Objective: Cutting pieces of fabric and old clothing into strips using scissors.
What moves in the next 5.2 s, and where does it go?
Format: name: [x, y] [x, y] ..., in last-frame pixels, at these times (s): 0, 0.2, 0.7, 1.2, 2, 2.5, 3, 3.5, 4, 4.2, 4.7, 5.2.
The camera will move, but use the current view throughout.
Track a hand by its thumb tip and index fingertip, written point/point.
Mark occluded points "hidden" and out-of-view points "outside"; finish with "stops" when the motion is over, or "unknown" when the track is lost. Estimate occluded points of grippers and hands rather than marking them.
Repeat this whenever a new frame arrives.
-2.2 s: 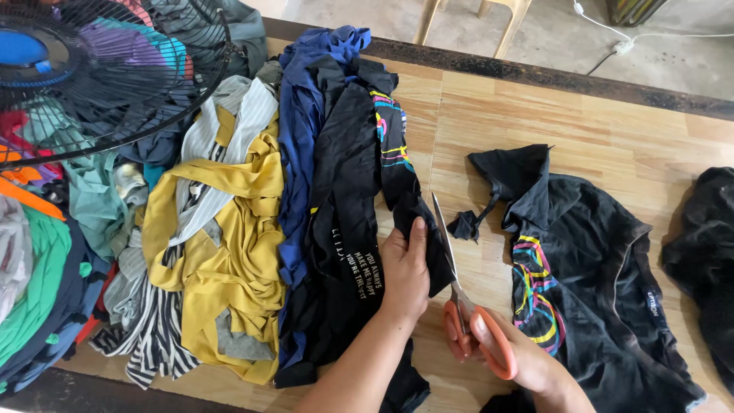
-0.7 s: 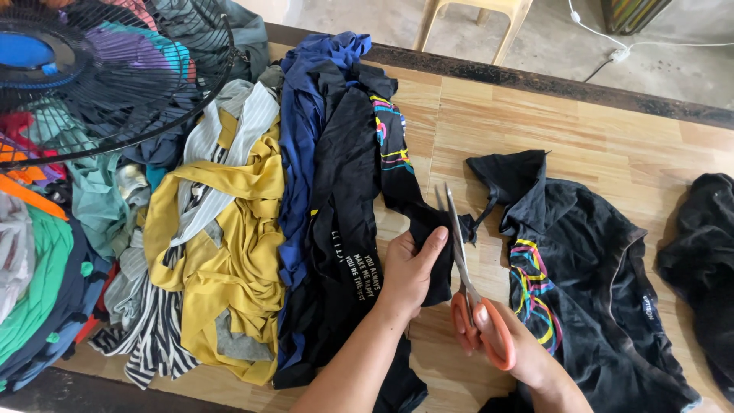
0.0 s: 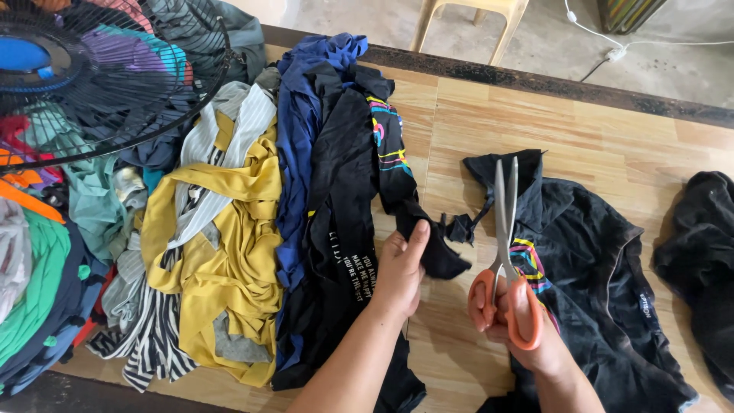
orange-handled scissors: [503, 262] [492, 273] [477, 297] [479, 301] [484, 299] [481, 304] [479, 303] [494, 280] [566, 261] [549, 255] [458, 305] [461, 299]
black fabric strip with neon print: [399, 190] [398, 186] [397, 187] [397, 186] [399, 189] [398, 189] [397, 189] [397, 191] [408, 197] [402, 196] [387, 181] [391, 184]
left hand: [423, 225]/[430, 230] [422, 226]/[418, 219] [431, 235]/[420, 200] [433, 236]/[416, 200] [442, 246]/[430, 207] [441, 245]/[426, 212] [440, 245]/[425, 209] [432, 234]/[422, 204] [483, 279]/[481, 273] [471, 264]/[474, 268] [393, 215]/[403, 227] [392, 215]/[408, 223]
right hand: [527, 279]/[490, 314] [508, 297]/[481, 322] [482, 319]/[471, 334] [474, 335]/[481, 336] [493, 324]/[487, 343] [483, 332]/[489, 343] [477, 327]/[489, 342] [514, 310]/[490, 336] [493, 292]/[510, 273] [498, 282]/[501, 273] [490, 323]/[469, 364] [486, 328]/[458, 349]

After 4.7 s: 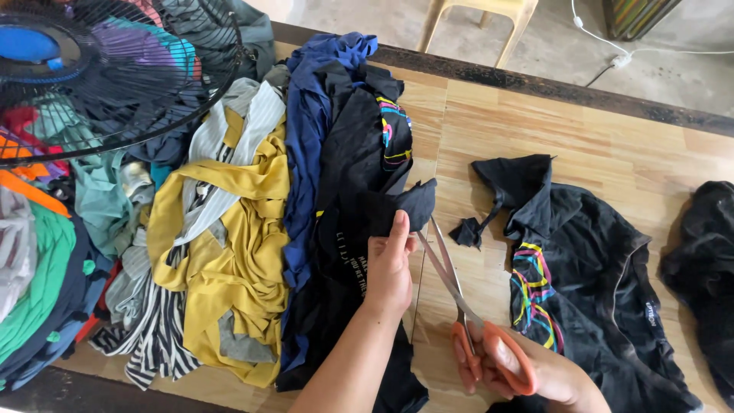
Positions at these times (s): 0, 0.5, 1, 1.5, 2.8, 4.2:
orange-handled scissors: [467, 311] [469, 304] [483, 293] [483, 291] [467, 307] [532, 260]
black fabric strip with neon print: [396, 184] [399, 186] [399, 194] [399, 194] [396, 192] [405, 196]
left hand: [401, 217]/[410, 230] [400, 218]/[416, 226] [432, 229]/[446, 248] [430, 229]/[440, 256] [421, 227]/[430, 226] [469, 261]/[462, 270]
right hand: [501, 330]/[477, 371] [496, 335]/[464, 355] [498, 328]/[475, 332] [494, 326]/[476, 334] [480, 331]/[454, 339] [538, 279]/[504, 290]

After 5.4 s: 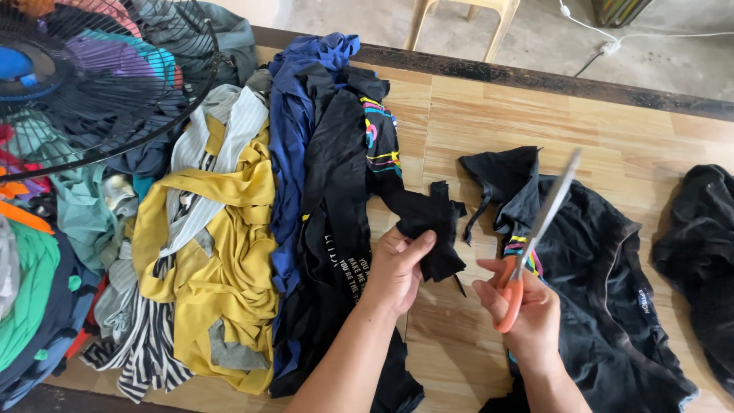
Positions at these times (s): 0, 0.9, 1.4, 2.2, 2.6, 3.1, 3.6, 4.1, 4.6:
orange-handled scissors: [524, 258] [496, 271] [471, 288] [470, 294] [472, 296] [471, 294] [472, 287] [473, 282] [474, 280]
left hand: [433, 234]/[435, 224] [416, 238]/[414, 217] [408, 224]/[401, 205] [418, 227]/[413, 202] [408, 222]/[401, 198] [412, 225]/[404, 200] [425, 235]/[418, 208] [440, 242]/[435, 214] [450, 250]/[444, 223]
right hand: [476, 287]/[482, 267] [476, 311]/[481, 299] [468, 333]/[476, 322] [471, 327]/[480, 339] [475, 322]/[486, 342] [473, 317]/[482, 337] [473, 311]/[474, 330] [473, 306]/[472, 328] [476, 300]/[470, 325]

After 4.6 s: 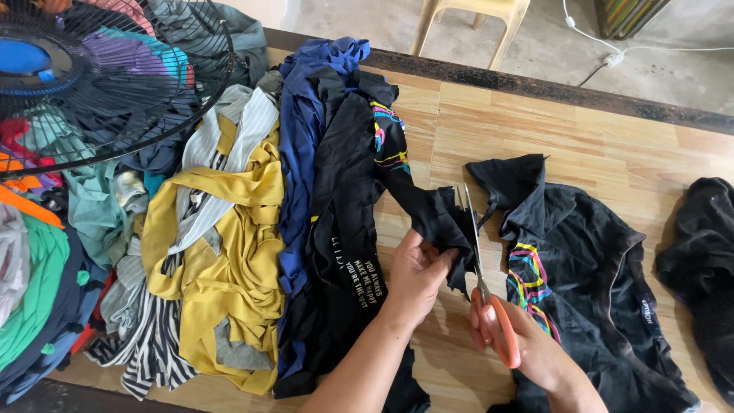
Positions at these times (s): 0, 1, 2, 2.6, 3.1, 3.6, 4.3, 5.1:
orange-handled scissors: [482, 285] [539, 247] [627, 264] [673, 275] [671, 342] [577, 327] [547, 370] outside
black fabric strip with neon print: [401, 189] [412, 181] [373, 211] stops
cut black T-shirt with neon circles: [578, 290] [578, 290] [578, 290] [578, 290] [534, 270] [514, 240] [508, 233] [502, 235]
small black fabric scraps: [452, 202] [452, 202] [472, 208] [410, 163] stops
left hand: [458, 254]/[452, 226] [432, 245]/[445, 234] [528, 312]/[515, 230] [508, 232]/[503, 184] [487, 193]/[492, 162] [522, 288]/[510, 232] [477, 345]/[482, 345] [491, 357]/[503, 346]
right hand: [483, 304]/[476, 329] [541, 264]/[507, 279] [618, 284]/[570, 282] [667, 293]/[608, 275] [654, 370]/[624, 376] [563, 363]/[546, 363] [549, 391]/[526, 407] outside

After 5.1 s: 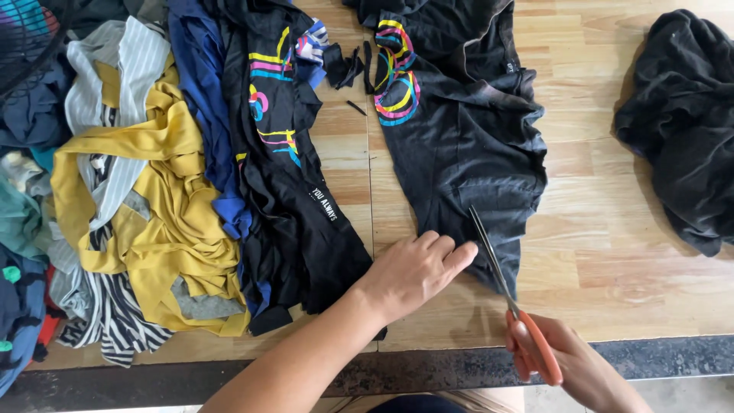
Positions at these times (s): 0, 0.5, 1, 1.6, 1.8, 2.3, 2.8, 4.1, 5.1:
orange-handled scissors: [512, 305] [529, 286] [497, 116] [494, 246] [514, 304] [497, 266] [502, 275] [497, 261] [486, 239]
cut black T-shirt with neon circles: [453, 126] [461, 137] [433, 95] [429, 81] [423, 83] [431, 90] [429, 95] [431, 102] [434, 104]
left hand: [450, 261]/[461, 247] [489, 279]/[473, 249] [428, 107]/[414, 69] [430, 219]/[430, 206] [418, 213]/[425, 200] [430, 218]/[435, 202] [429, 219]/[435, 203] [444, 240]/[437, 235] [448, 269]/[448, 251]
right hand: [512, 317]/[511, 347] [544, 306]/[512, 309] [467, 149]/[476, 143] [503, 262]/[487, 277] [514, 310]/[522, 325] [499, 277]/[495, 301] [496, 279]/[505, 310] [498, 274]/[506, 301] [494, 249]/[500, 290]

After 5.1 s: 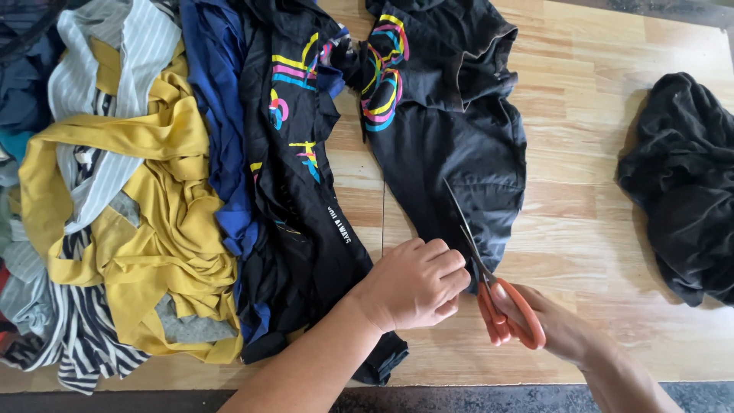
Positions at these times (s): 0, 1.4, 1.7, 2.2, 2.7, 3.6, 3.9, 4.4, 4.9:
orange-handled scissors: [483, 271] [476, 269] [470, 251] [533, 310] [553, 229] [501, 305] [491, 300] [488, 288] [484, 269]
cut black T-shirt with neon circles: [445, 132] [447, 138] [447, 137] [452, 137] [465, 145] [485, 171] [482, 167] stops
left hand: [452, 302]/[455, 284] [457, 309]/[456, 297] [453, 310]/[454, 300] [449, 299]/[444, 294] [431, 259]/[428, 219] [458, 295]/[470, 279] [457, 295]/[468, 278] [460, 305]/[471, 286] [462, 308]/[466, 295]
right hand: [493, 282]/[492, 322] [483, 276]/[489, 313] [478, 260]/[484, 298] [527, 287]/[510, 303] [543, 261]/[518, 249] [514, 317]/[503, 356] [495, 318]/[500, 359] [491, 297]/[498, 339] [487, 273]/[493, 317]

